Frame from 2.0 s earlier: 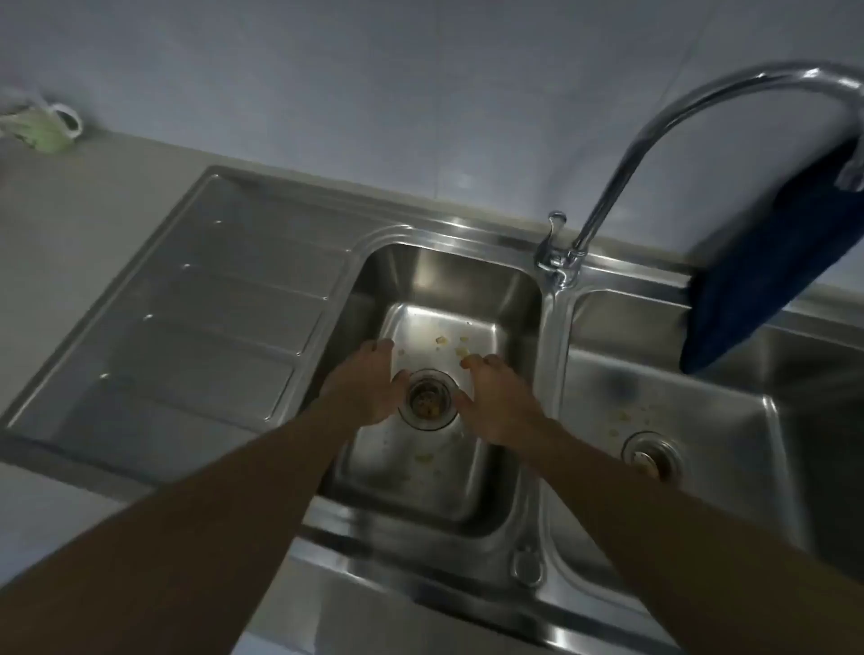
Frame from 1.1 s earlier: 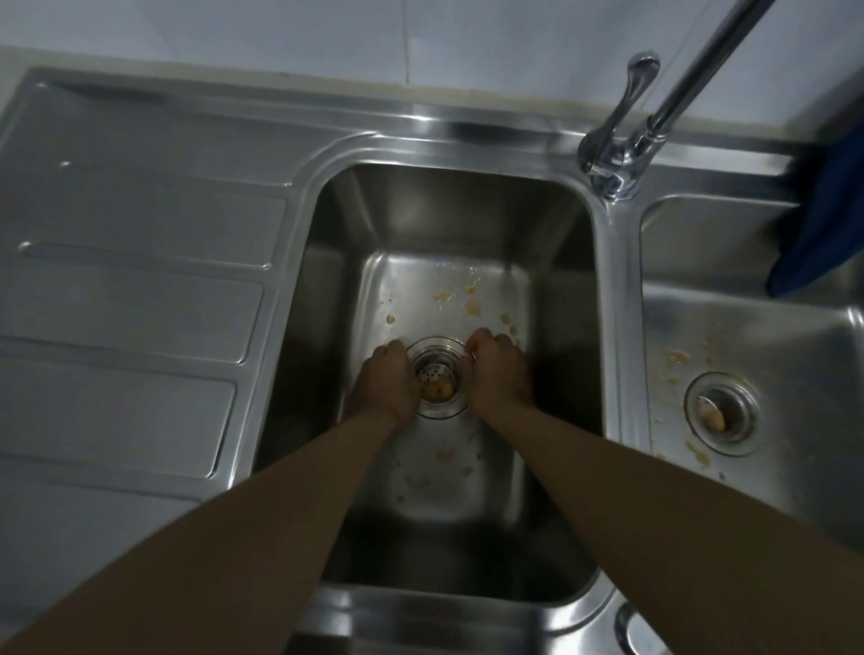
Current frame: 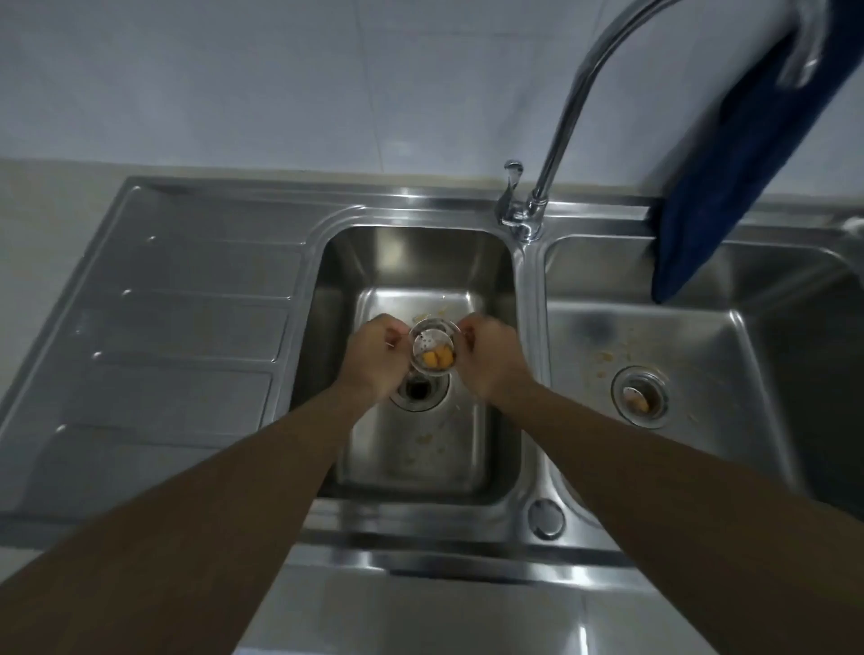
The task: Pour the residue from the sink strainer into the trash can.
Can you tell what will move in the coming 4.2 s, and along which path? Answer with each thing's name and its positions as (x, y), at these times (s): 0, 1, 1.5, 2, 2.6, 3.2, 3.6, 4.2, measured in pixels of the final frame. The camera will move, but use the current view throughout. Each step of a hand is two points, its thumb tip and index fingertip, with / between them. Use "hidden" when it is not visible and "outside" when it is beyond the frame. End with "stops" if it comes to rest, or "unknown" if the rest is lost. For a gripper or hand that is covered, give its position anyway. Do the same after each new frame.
metal sink strainer basket: (435, 348) (600, 443) (588, 451) stops
metal sink strainer basket: (639, 397) (639, 397) (639, 397) (639, 397) (645, 398) (669, 401) (683, 450) (684, 457)
left hand: (405, 334)/(407, 334) (603, 430)/(602, 423) (601, 435)/(603, 426) (641, 383)/(627, 374) (642, 388)/(620, 378) (653, 392)/(658, 389) (672, 435)/(671, 432) (679, 432)/(677, 411)
right hand: (460, 330)/(459, 339) (637, 438)/(633, 433) (627, 439)/(624, 441) (657, 395)/(676, 389) (674, 398)/(674, 400) (693, 398)/(704, 394) (704, 450)/(710, 443) (723, 448)/(727, 423)

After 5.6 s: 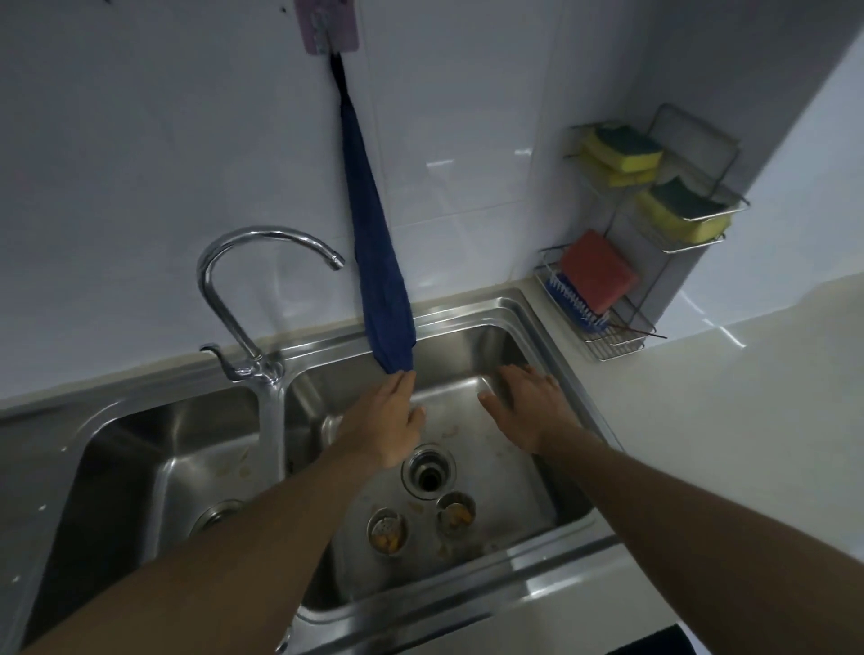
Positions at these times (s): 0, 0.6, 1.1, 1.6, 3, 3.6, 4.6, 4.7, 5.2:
metal sink strainer basket: (387, 531) (387, 531) hidden hidden (411, 507) (603, 487) outside outside outside
thin red stick: (636, 331) (636, 331) (615, 315) (617, 315) (472, 434) (647, 477) outside outside outside
left hand: (423, 400)/(411, 362) (563, 354)/(535, 325) (578, 346)/(549, 325) (572, 351)/(551, 327) (400, 491)/(400, 495) (590, 459)/(594, 463) outside outside outside
right hand: (482, 391)/(495, 370) (631, 323)/(627, 319) (622, 325)/(621, 320) (641, 335)/(625, 323) (477, 445)/(477, 435) (643, 500)/(642, 501) outside outside outside

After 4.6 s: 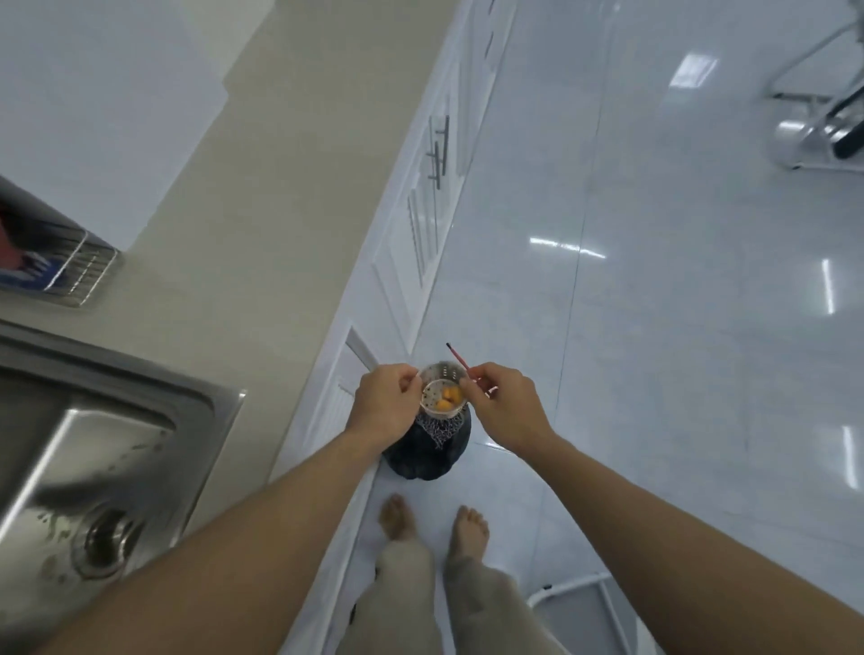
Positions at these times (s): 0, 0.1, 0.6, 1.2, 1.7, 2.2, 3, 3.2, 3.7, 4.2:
metal sink strainer basket: (443, 390) (440, 401) (420, 420) (415, 412) (411, 411) (413, 418) (415, 423) stops
thin red stick: (462, 361) (466, 376) (437, 426) (429, 418) (427, 413) (426, 425) (432, 418) (430, 429) (434, 418) (433, 434)
left hand: (419, 375)/(423, 393) (417, 386)/(422, 401) (402, 411)/(405, 424) (401, 413)/(400, 422) (398, 412)/(397, 421) (401, 417)/(399, 428) (404, 419)/(405, 432) (407, 420)/(408, 432) stops
right hand: (462, 378)/(462, 386) (466, 388)/(463, 397) (446, 427)/(445, 431) (439, 420)/(432, 426) (438, 415)/(434, 422) (435, 423)/(433, 431) (443, 418)/(439, 427) (431, 429)/(435, 440) (444, 420)/(440, 428) (434, 432)/(436, 439)

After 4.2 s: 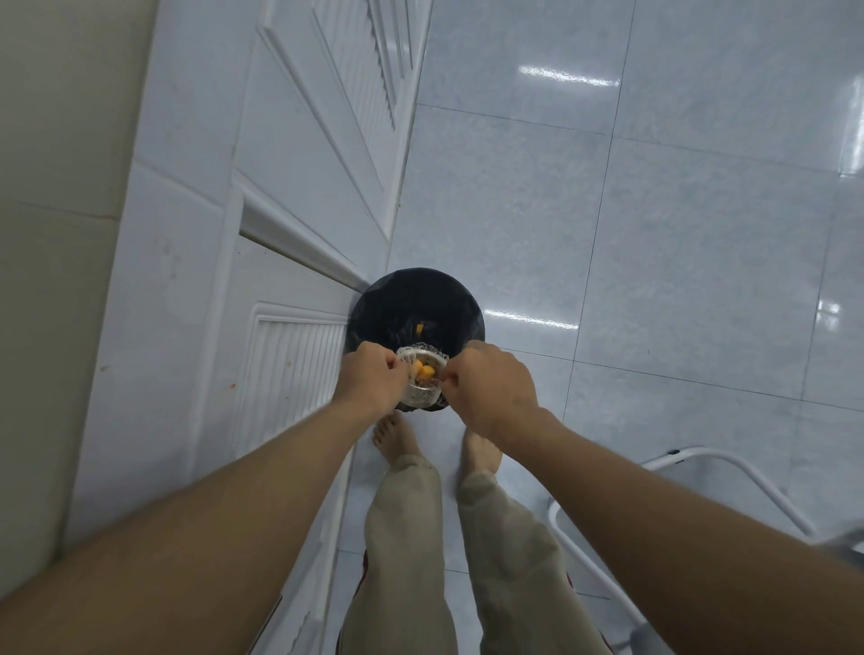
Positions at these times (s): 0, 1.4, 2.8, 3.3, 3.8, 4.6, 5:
metal sink strainer basket: (421, 375) (412, 387) (406, 392) (411, 382) (409, 387) stops
thin red stick: (440, 374) (438, 380) (422, 368) (424, 370) (423, 367) (422, 366) (423, 385)
left hand: (398, 364)/(399, 386) (387, 372)/(389, 390) (386, 372)/(386, 395) (389, 365)/(392, 386) (381, 370)/(384, 391) stops
right hand: (441, 372)/(446, 379) (452, 383)/(444, 389) (436, 367)/(435, 376) (424, 367)/(430, 373) (436, 366)/(442, 377) (439, 362)/(441, 373) (430, 383)/(443, 390)

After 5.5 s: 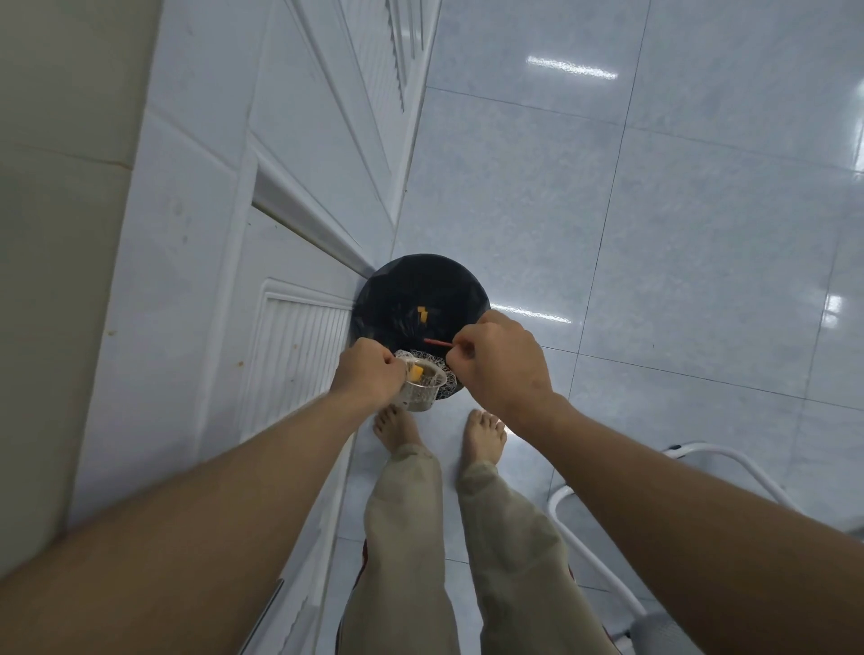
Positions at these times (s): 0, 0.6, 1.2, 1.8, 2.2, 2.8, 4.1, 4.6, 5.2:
metal sink strainer basket: (420, 382) (421, 377) (419, 378) (420, 381) (419, 384) (420, 382) (85, 17) hidden outside
thin red stick: (440, 343) (435, 371) (433, 358) (436, 365) (435, 355) (450, 355) hidden hidden outside
left hand: (392, 361)/(396, 385) (393, 359)/(400, 381) (391, 361)/(389, 380) (390, 362)/(393, 385) (394, 365)/(392, 383) (390, 359)/(397, 382) outside unknown
right hand: (458, 342)/(457, 352) (444, 365)/(448, 378) (448, 359)/(444, 363) (451, 357)/(452, 365) (453, 353)/(451, 362) (470, 354)/(475, 369) unknown

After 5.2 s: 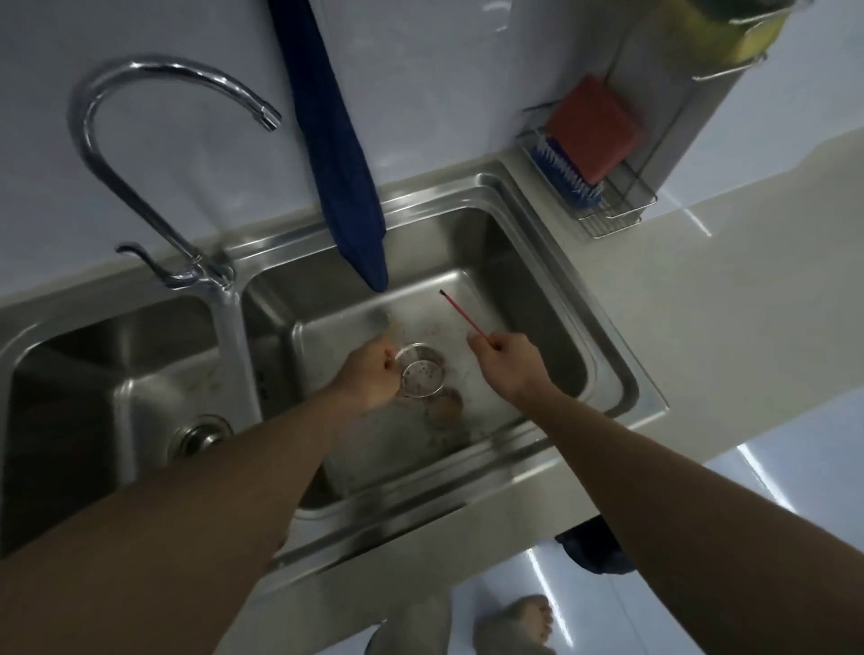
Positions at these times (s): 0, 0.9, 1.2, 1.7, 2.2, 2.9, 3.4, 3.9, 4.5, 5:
metal sink strainer basket: (420, 370) (388, 430) (391, 432) hidden hidden hidden hidden hidden hidden hidden
metal sink strainer basket: (443, 408) (445, 413) (445, 401) (541, 353) (808, 435) (700, 543) (648, 554) (633, 550) (621, 548) (620, 553)
thin red stick: (466, 316) (447, 365) (453, 350) (580, 296) outside (755, 579) (686, 572) (670, 560) (668, 555) (653, 557)
left hand: (392, 365)/(397, 363) (370, 424)/(366, 424) (377, 421)/(376, 414) (545, 338)/(523, 350) (798, 428)/(796, 421) (709, 513)/(706, 530) (645, 529)/(652, 543) (633, 527)/(639, 539) (624, 524)/(629, 539) (624, 530)/(624, 542)
right hand: (473, 332)/(482, 365) (452, 400)/(470, 398) (457, 393)/(470, 395) (561, 353)/(590, 360) outside (775, 586)/(787, 634) (696, 570)/(695, 587) (679, 562)/(684, 587) (679, 560)/(678, 581) (666, 561)/(668, 582)

